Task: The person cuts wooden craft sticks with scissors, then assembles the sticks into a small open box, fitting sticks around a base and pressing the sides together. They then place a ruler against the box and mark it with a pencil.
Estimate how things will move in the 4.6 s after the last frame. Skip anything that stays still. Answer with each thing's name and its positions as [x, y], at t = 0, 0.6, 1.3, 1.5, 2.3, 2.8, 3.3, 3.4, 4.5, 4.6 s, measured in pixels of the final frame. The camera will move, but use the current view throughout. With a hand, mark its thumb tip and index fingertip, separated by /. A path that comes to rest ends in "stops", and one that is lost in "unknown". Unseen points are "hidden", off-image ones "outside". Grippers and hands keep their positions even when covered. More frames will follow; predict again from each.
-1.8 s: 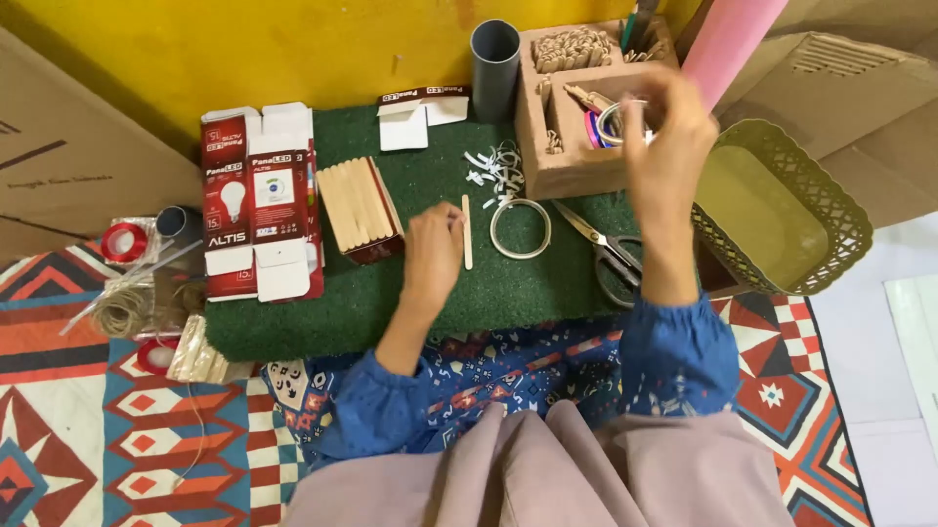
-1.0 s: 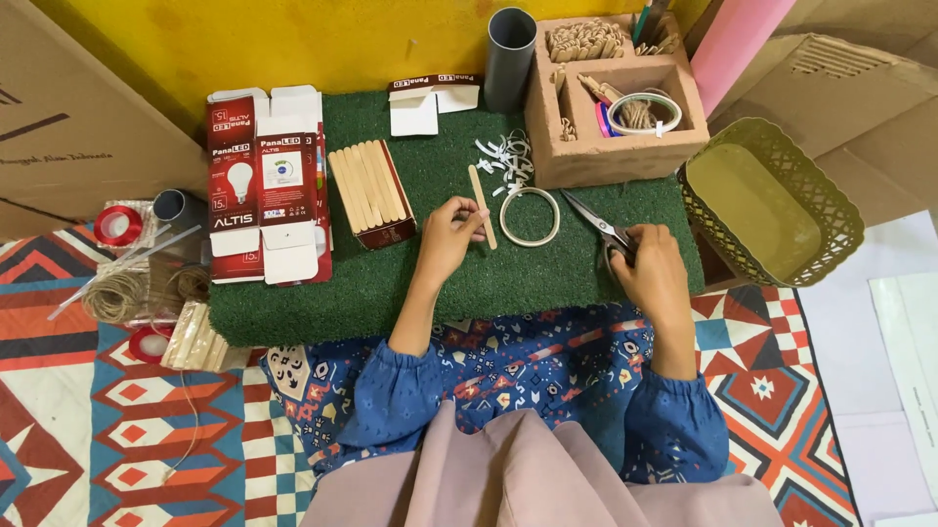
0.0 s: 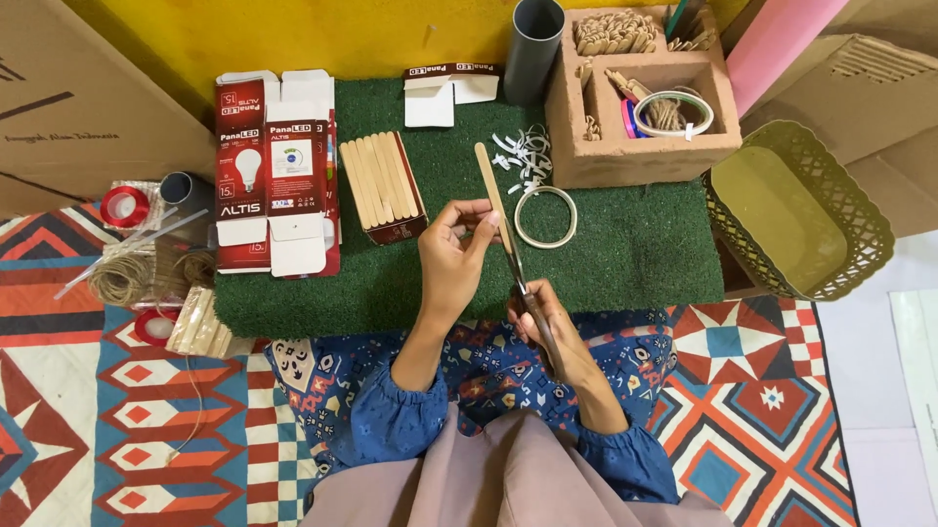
metal scissors with dark handles: [525, 294] [523, 289] [523, 292] [522, 292] [522, 291] [526, 289] [525, 290] [524, 290] [543, 286] [563, 271]
wooden craft stick: [494, 196] [493, 202] [494, 208] [495, 208] [493, 207] [492, 207] [494, 210] [493, 210] [477, 175] [475, 171]
left hand: [496, 215]/[493, 208] [497, 220]/[494, 212] [497, 224]/[496, 217] [497, 223]/[496, 217] [494, 224]/[495, 218] [494, 224]/[494, 223] [495, 225]/[495, 224] [495, 225]/[495, 224] [478, 191]/[479, 189] [475, 186]/[475, 183]
right hand: [524, 315]/[518, 301] [521, 313]/[517, 301] [519, 310]/[516, 304] [518, 309]/[516, 304] [518, 308]/[516, 304] [523, 305]/[520, 304] [519, 305]/[520, 306] [520, 307]/[521, 307] [539, 315]/[548, 303] [550, 299]/[575, 285]

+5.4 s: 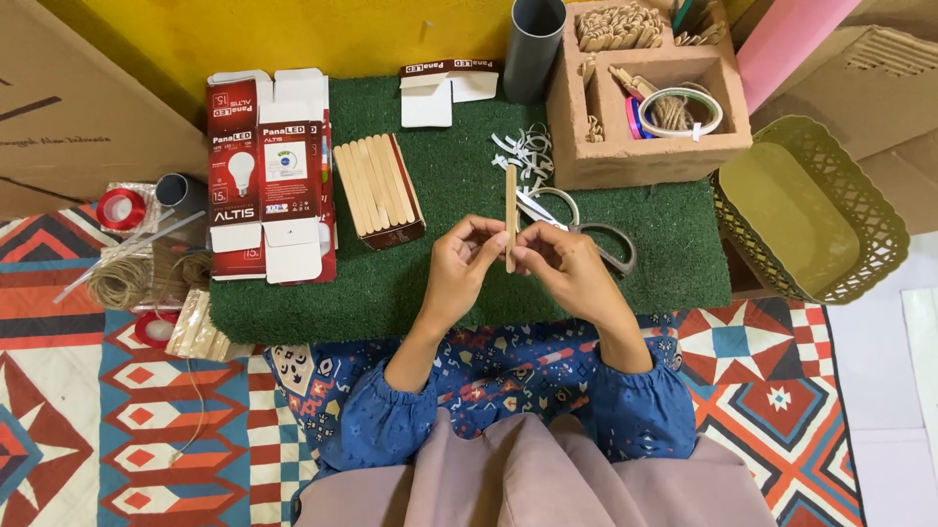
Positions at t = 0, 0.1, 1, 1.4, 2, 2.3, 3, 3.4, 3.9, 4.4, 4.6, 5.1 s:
metal scissors with dark handles: [566, 231] [566, 231] [566, 231] [566, 231] [562, 234] [562, 235] [565, 317] [558, 317] [549, 311] [542, 305] [540, 304] [532, 306]
wooden craft stick: [510, 218] [511, 217] [510, 222] [522, 221] [505, 213] [490, 205] [498, 205] [489, 202] [498, 209] [501, 220] [500, 220] [494, 230]
left hand: [506, 236]/[508, 231] [504, 237]/[509, 245] [502, 244]/[506, 266] [512, 247]/[509, 269] [499, 237]/[500, 254] [498, 234]/[501, 249] [506, 236]/[503, 241] [497, 230]/[494, 235] [509, 243]/[506, 247] [510, 251]/[507, 255] [506, 251]/[505, 253] [477, 201]/[478, 214]
right hand: [518, 253]/[515, 257] [518, 252]/[514, 257] [512, 256]/[508, 263] [515, 243]/[511, 258] [569, 244]/[570, 233] [578, 272]/[592, 242] [575, 353]/[565, 336] [570, 351]/[562, 340] [558, 340]/[548, 326] [556, 335]/[539, 318] [554, 338]/[539, 321] [544, 335]/[529, 324]

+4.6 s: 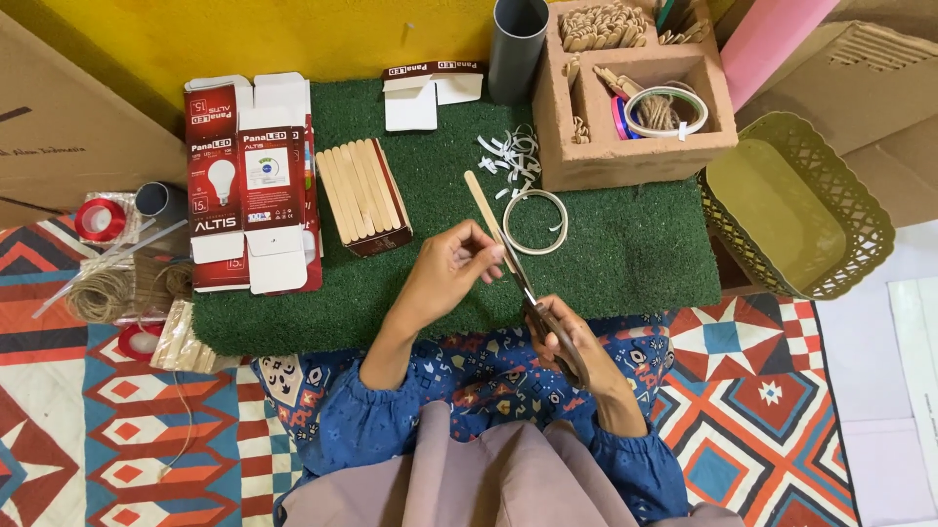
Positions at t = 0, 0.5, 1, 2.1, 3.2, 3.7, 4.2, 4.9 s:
metal scissors with dark handles: [532, 303] [524, 305] [523, 302] [523, 298] [521, 292] [520, 291] [518, 286] [517, 283]
wooden craft stick: [490, 218] [483, 229] [484, 230] [493, 236] [492, 233] [497, 235] [502, 242] [505, 245]
left hand: [496, 249]/[495, 251] [465, 200]/[466, 214] [466, 200]/[467, 213] [478, 209]/[476, 221] [478, 219]/[483, 235] [487, 225]/[491, 247] [496, 233]/[498, 254] [499, 236]/[500, 258]
right hand: [546, 336]/[532, 319] [536, 334]/[521, 322] [530, 333]/[523, 321] [529, 323]/[520, 313] [521, 310]/[514, 305] [518, 304]/[513, 309] [520, 301]/[509, 307] [519, 294]/[504, 302]

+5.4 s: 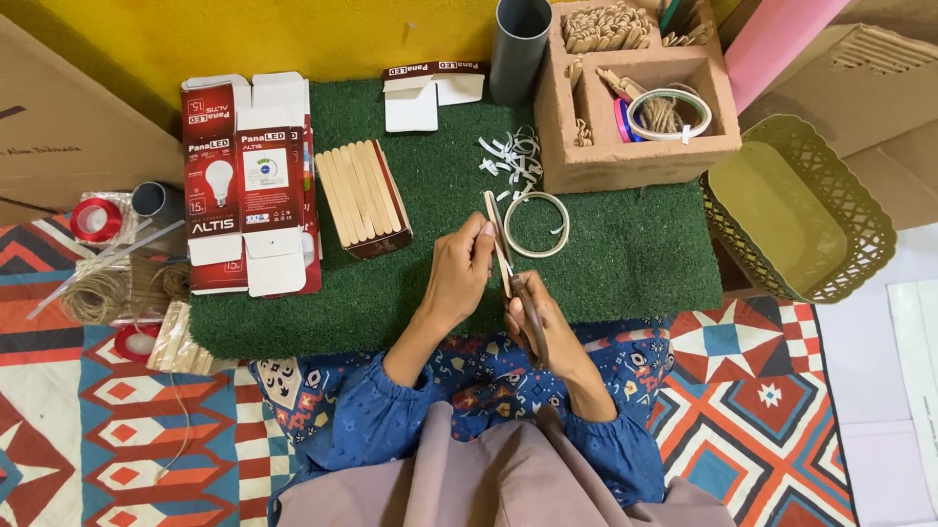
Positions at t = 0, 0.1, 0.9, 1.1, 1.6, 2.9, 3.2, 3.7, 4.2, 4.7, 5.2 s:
metal scissors with dark handles: [514, 280] [514, 280] [511, 283] [509, 282] [504, 285] [547, 241] stops
wooden craft stick: [497, 243] [498, 244] [498, 248] [496, 247] [471, 228] [502, 263] [506, 273] [499, 273] [504, 258] [510, 250] [489, 247]
thin wood sliver: hidden hidden hidden hidden hidden [516, 282] [522, 287] [524, 279] [526, 267] [536, 274] [532, 307]
left hand: [488, 226]/[489, 253] [488, 226]/[491, 255] [490, 231]/[491, 261] [489, 231]/[490, 261] [461, 213]/[469, 232] [495, 234]/[496, 259] [496, 239]/[497, 267] [489, 239]/[495, 269] [499, 229]/[499, 252] [510, 223]/[507, 244] [484, 218]/[485, 240]
right hand: [513, 294]/[506, 298] [512, 294]/[504, 299] [512, 293]/[499, 301] [511, 291]/[498, 305] [509, 313]/[510, 314] [511, 241]/[509, 266] [514, 252]/[512, 278] [518, 251]/[512, 276] [527, 233]/[521, 259] [514, 233]/[512, 246] [537, 299]/[540, 300]

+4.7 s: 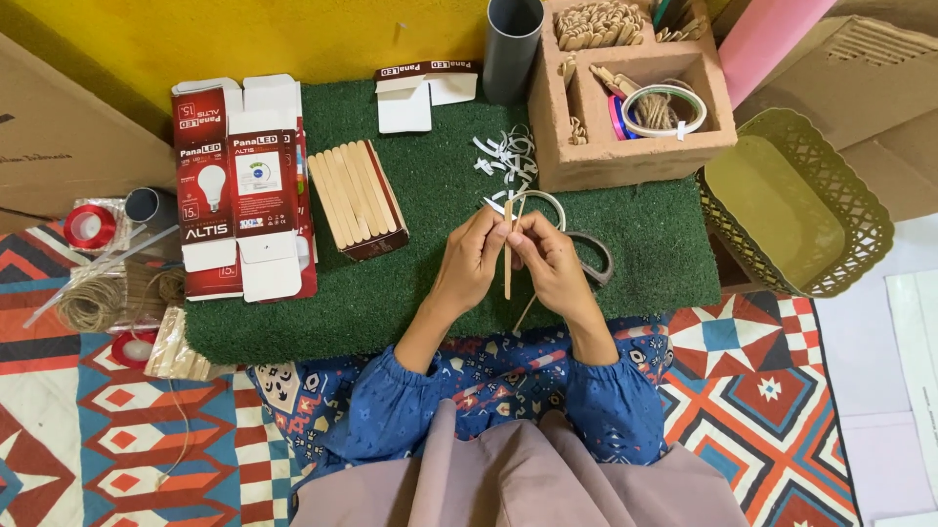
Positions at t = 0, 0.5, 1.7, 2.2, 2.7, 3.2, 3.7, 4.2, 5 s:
metal scissors with dark handles: [544, 239] [544, 239] [544, 239] [544, 239] [544, 239] [544, 243] [525, 299] [522, 307] [522, 314]
wooden craft stick: [507, 250] [486, 247] [467, 254] [475, 242] [500, 247] [488, 244] [498, 259] [511, 278] [512, 281]
thin wood sliver: [533, 274] [530, 307] [519, 178] hidden hidden hidden hidden hidden hidden
left hand: [506, 223]/[503, 244] [481, 218]/[482, 240] [455, 224]/[467, 245] [472, 211]/[475, 235] [495, 247]/[500, 243] [486, 247]/[486, 241] [499, 261]/[496, 257] [513, 281]/[508, 276] [512, 288]/[507, 278]
right hand: [510, 233]/[509, 246] [535, 299]/[537, 299] [523, 181]/[526, 187] [502, 182]/[495, 185] [516, 208]/[517, 213] [559, 275]/[568, 241] [528, 338]/[516, 305] [526, 332]/[509, 312] [524, 327]/[499, 326]

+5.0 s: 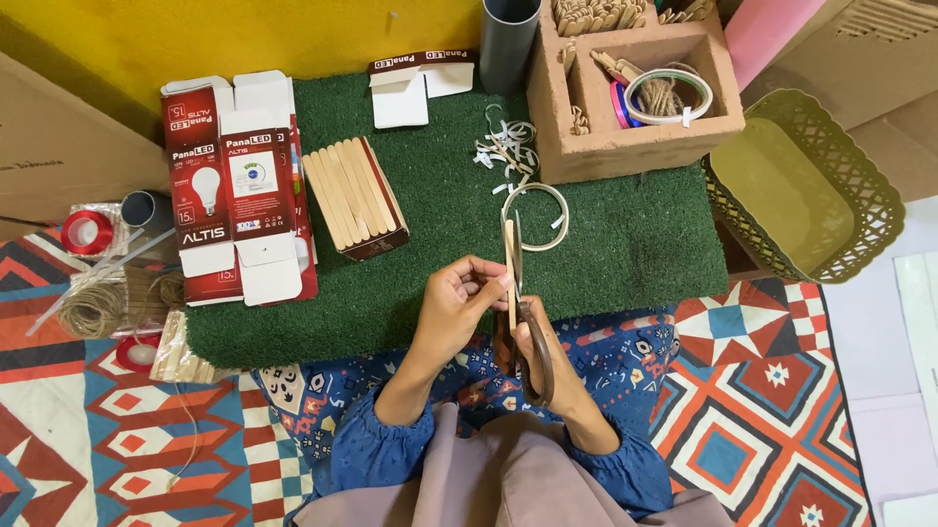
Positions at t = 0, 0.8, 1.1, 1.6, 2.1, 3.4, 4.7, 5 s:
metal scissors with dark handles: [520, 309] [510, 307] [509, 304] [535, 234] [559, 206] [543, 300] stops
wooden craft stick: [510, 275] [494, 279] [496, 277] [487, 247] [470, 239] [485, 220] stops
left hand: [510, 283]/[506, 273] [481, 247]/[486, 260] [479, 243]/[484, 259] [485, 236]/[485, 246] [468, 225]/[452, 218] [487, 211]/[486, 208] stops
right hand: [522, 323]/[498, 321] [508, 328]/[499, 318] [512, 327]/[496, 314] [525, 256]/[522, 256] [518, 226]/[542, 210] [546, 327]/[540, 313] stops

